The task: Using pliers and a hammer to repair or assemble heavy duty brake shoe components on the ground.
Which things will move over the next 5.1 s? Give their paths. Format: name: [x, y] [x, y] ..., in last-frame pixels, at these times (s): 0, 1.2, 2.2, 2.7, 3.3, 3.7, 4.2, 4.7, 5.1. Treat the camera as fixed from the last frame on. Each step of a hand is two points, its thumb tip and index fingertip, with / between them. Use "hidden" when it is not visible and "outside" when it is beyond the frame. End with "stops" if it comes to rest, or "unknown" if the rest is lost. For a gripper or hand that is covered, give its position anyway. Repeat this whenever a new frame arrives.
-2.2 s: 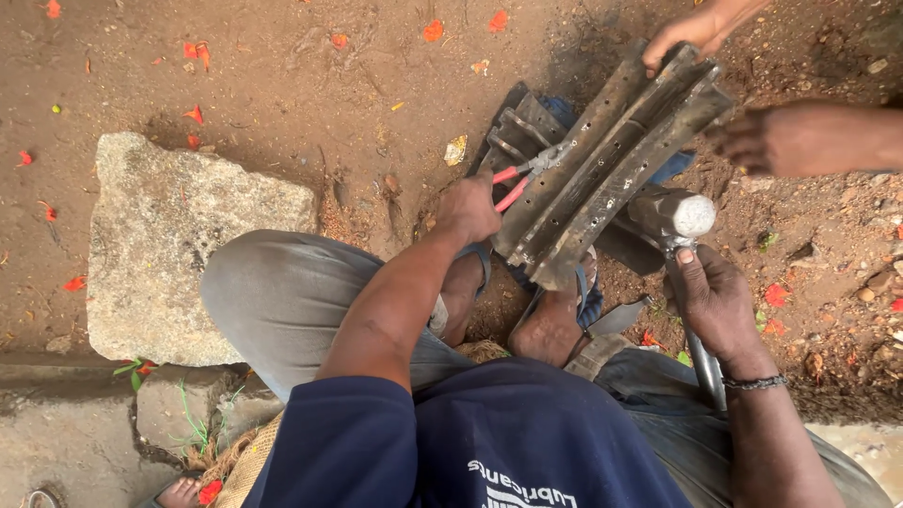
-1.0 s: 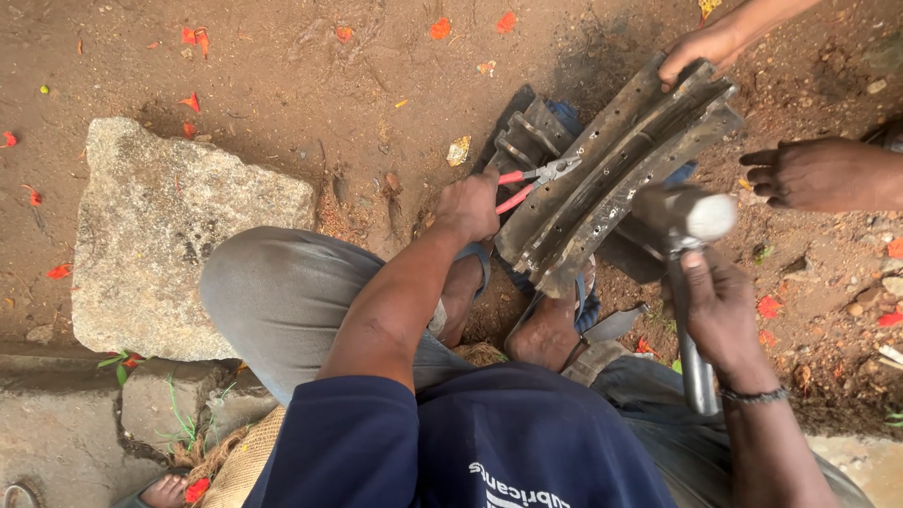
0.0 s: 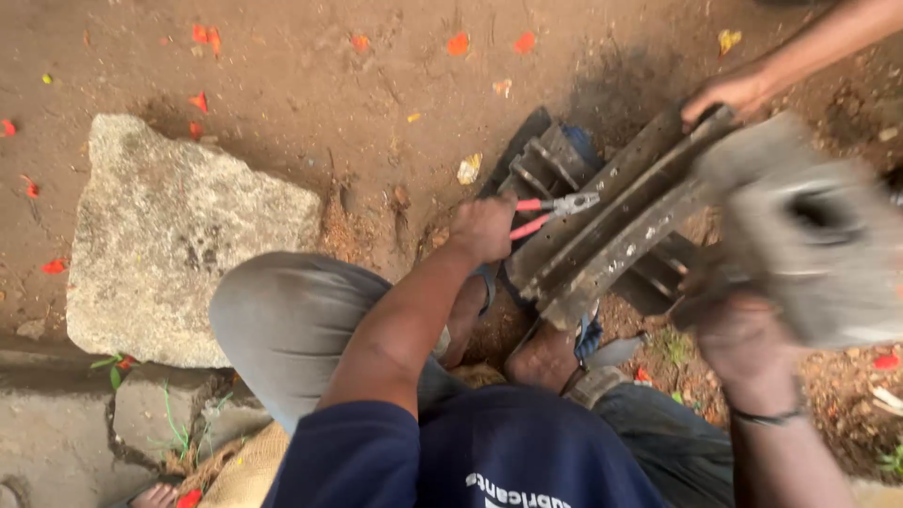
red-handled pliers: [547, 212] [597, 234] [585, 243] [581, 243] [563, 220] [558, 225] [557, 227] [560, 229] [560, 236]
metal-handled sledge hammer: [783, 254] [742, 331] [692, 321] [683, 300] [709, 302] [687, 300] [685, 302] [691, 300] [827, 401]
left hand: [500, 242]/[505, 207] [534, 235]/[558, 209] [524, 241]/[551, 209] [517, 246]/[547, 216] [506, 246]/[515, 213] [503, 248]/[510, 218] [501, 253]/[511, 217] [503, 258]/[512, 221] [500, 258]/[509, 226]
right hand: [720, 263]/[697, 280] [756, 345]/[715, 346] [683, 332]/[682, 339] [669, 306]/[668, 309] [710, 307]/[690, 317] [688, 308]/[669, 315] [685, 311]/[668, 320] [691, 311]/[672, 320] [825, 396]/[813, 387]

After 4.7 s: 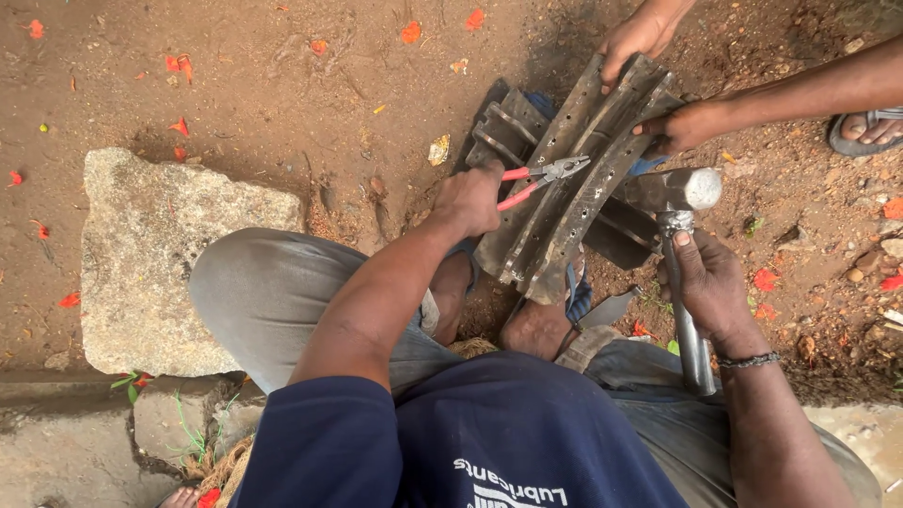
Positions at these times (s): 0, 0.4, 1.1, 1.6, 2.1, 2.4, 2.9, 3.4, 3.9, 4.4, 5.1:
red-handled pliers: [538, 178] [540, 185] [542, 183] [529, 160] [506, 159] [509, 165] [506, 165] [508, 167] [498, 159] [542, 167] [562, 188]
metal-handled sledge hammer: [677, 226] [815, 291] [698, 217] [656, 202] [622, 205] [622, 204] [620, 204] [679, 178] [565, 148] [724, 229] [705, 234]
left hand: [486, 215]/[490, 178] [484, 216]/[489, 184] [493, 216]/[496, 180] [480, 201]/[485, 160] [467, 206]/[462, 170] [468, 209]/[465, 171] [465, 210]/[461, 175] [466, 211]/[463, 176] [478, 207]/[470, 179] [492, 202]/[494, 163] [501, 205]/[514, 174]
right hand: [678, 236]/[662, 250] [813, 287]/[801, 281] [674, 230]/[656, 237] [659, 202]/[639, 226] [626, 209]/[612, 229] [623, 208]/[610, 224] [623, 210]/[611, 230] [685, 198]/[669, 220] [576, 176]/[581, 182] [716, 241]/[697, 255] [689, 242]/[690, 243]

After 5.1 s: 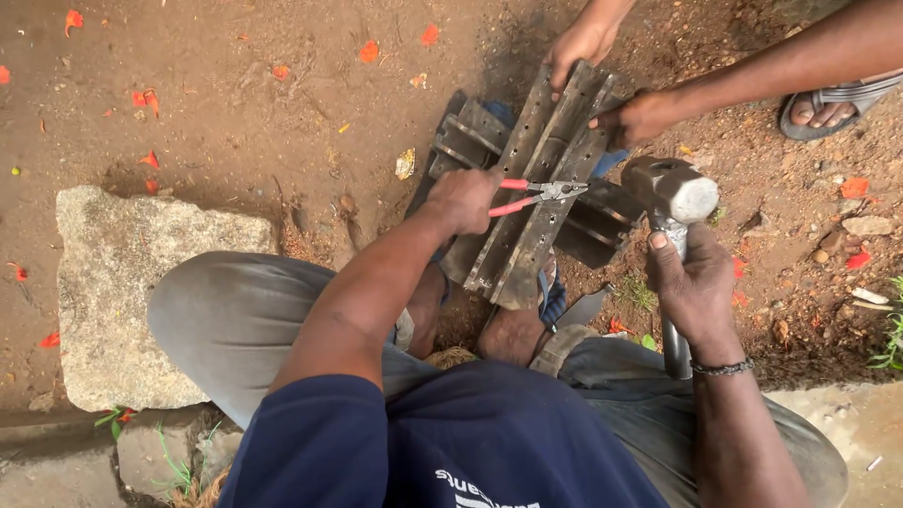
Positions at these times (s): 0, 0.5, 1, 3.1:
red-handled pliers: [535, 193] [534, 193] [528, 198] [275, 317]
metal-handled sledge hammer: [670, 229] [688, 226] [603, 218] hidden
left hand: [478, 213]/[488, 182] [477, 216]/[487, 184] [479, 217]/[492, 184] [309, 331]/[303, 330]
right hand: [655, 237]/[658, 238] [680, 234]/[673, 232] [609, 232]/[622, 232] unknown

